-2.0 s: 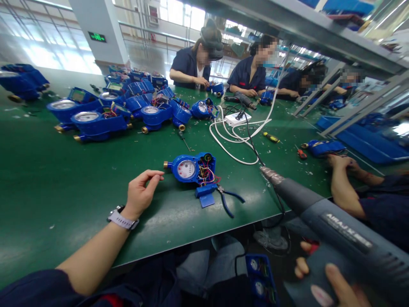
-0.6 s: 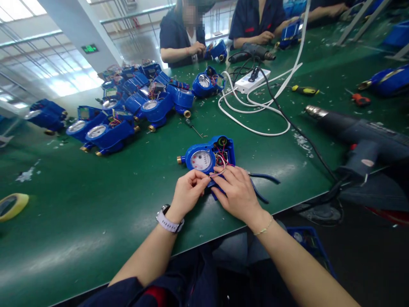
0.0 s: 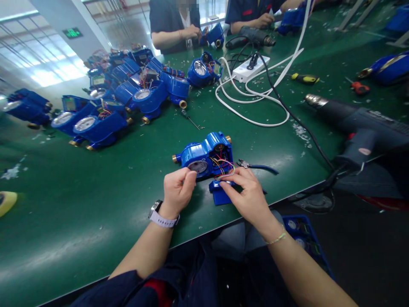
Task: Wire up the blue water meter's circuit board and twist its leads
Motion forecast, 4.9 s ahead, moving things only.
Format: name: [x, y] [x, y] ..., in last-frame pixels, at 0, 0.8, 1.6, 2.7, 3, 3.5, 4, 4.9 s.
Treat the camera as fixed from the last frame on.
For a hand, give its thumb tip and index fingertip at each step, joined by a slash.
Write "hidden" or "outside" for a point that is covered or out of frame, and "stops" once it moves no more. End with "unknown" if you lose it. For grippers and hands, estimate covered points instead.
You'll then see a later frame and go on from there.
blue circuit board holder: [221, 191] [217, 198] [216, 197] [212, 199] stops
bundle of colored wires: [223, 167] [220, 175] [219, 177] [217, 178] stops
left hand: [190, 169]/[190, 185] [210, 185]/[209, 183] [197, 181]/[198, 186] [206, 188]/[206, 187] [207, 187]/[207, 185] [205, 187]/[205, 186] stops
right hand: [222, 181]/[219, 180] [216, 185]/[212, 186] [219, 188]/[219, 193] [213, 187]/[210, 190] [213, 187]/[209, 188] [211, 186]/[207, 188] stops

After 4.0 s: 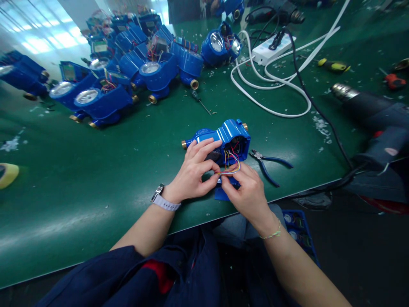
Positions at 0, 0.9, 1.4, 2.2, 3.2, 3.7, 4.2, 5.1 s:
bundle of colored wires: [230, 167] [229, 167] [229, 168] [230, 168] [238, 167] [238, 169] [233, 168] [233, 169]
left hand: [216, 174]/[218, 174] [215, 175]/[216, 176] [216, 175]/[217, 176] [215, 175]/[216, 176] [229, 186]/[228, 181] [231, 183]/[229, 178] [228, 180]/[228, 179] [229, 182]/[224, 182]
right hand: [224, 175]/[220, 178] [222, 175]/[219, 178] [225, 176]/[219, 177] [231, 174]/[228, 177] [232, 175]/[229, 175] [256, 169]/[255, 172] [234, 179]/[229, 179] [231, 182]/[227, 183]

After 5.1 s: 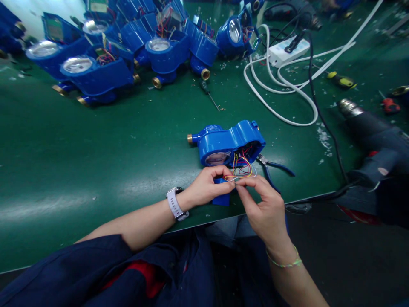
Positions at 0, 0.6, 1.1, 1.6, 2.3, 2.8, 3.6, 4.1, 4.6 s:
left hand: [237, 186]/[230, 185] [238, 183]/[233, 185] [239, 184]/[232, 185] [238, 185]/[229, 186] [240, 183]/[236, 185] [239, 181]/[230, 184] [240, 184]/[237, 188] [238, 177]/[236, 182] [238, 178]/[237, 184]
right hand: [239, 185]/[236, 187] [237, 184]/[238, 186] [242, 184]/[246, 181] [239, 185]/[243, 185] [242, 182]/[238, 176] [237, 180]/[232, 175] [241, 176]/[239, 177] [229, 186]/[230, 174] [233, 182]/[233, 177]

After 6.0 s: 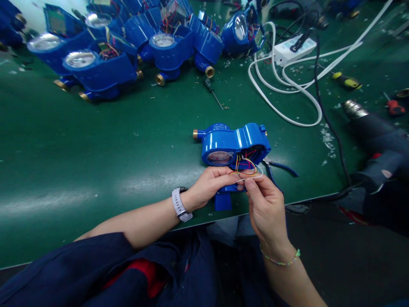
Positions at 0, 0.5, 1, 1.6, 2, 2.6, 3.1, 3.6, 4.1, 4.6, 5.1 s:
blue circuit board holder: [224, 197] [225, 198] [227, 197] [227, 197] [226, 197] [227, 196] [229, 195] [229, 195] [230, 195] stops
left hand: [244, 177]/[241, 186] [247, 180]/[239, 184] [246, 178]/[240, 182] [246, 178]/[240, 183] [244, 176]/[238, 181] [244, 174]/[237, 181] [242, 171]/[237, 179] [246, 175]/[238, 180] [237, 184]/[233, 180] [241, 180]/[233, 180] [243, 173]/[233, 179]
right hand: [245, 178]/[242, 178] [244, 179]/[238, 179] [244, 179]/[238, 182] [247, 180]/[241, 181] [232, 184]/[238, 173] [236, 182]/[243, 180] [238, 182]/[243, 183] [239, 182]/[245, 182] [244, 184]/[247, 180] [240, 182]/[240, 174] [240, 182]/[243, 173]

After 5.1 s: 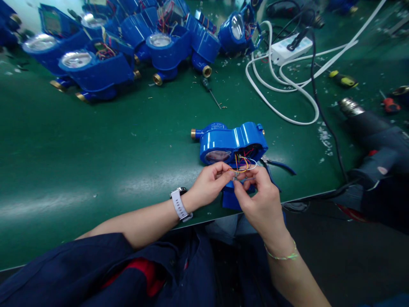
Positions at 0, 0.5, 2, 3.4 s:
left hand: [241, 172]/[231, 177] [241, 172]/[233, 176] [241, 180]/[233, 184] [244, 181]/[237, 187]
right hand: [238, 181]/[240, 172] [241, 178]/[243, 171] [240, 176]/[237, 175] [349, 180]/[351, 176]

